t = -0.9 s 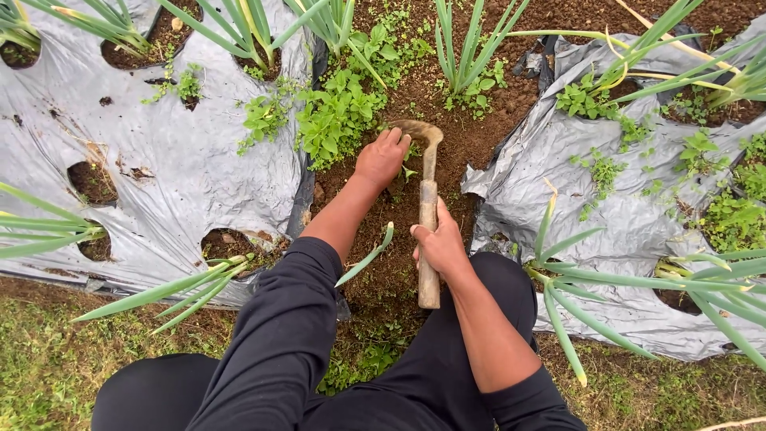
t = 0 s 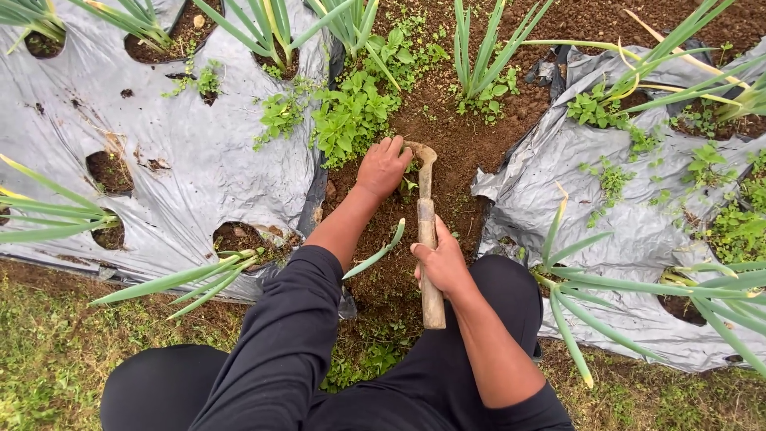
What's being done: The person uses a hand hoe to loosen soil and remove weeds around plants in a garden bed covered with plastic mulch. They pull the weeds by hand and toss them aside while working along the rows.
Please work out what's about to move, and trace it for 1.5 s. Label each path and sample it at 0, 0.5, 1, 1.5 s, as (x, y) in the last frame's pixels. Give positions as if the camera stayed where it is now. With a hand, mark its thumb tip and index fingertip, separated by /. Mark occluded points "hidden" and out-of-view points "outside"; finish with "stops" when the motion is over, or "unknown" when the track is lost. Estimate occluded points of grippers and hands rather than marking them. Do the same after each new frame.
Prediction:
hand hoe with wooden handle: (427, 227) (438, 199) (432, 218) (425, 242)
left hand: (403, 153)/(406, 149) (390, 154)/(391, 154) (390, 150)/(408, 138) (386, 155)/(393, 151)
right hand: (413, 246)/(433, 215) (424, 213)/(447, 188) (419, 237)/(440, 207) (409, 261)/(431, 223)

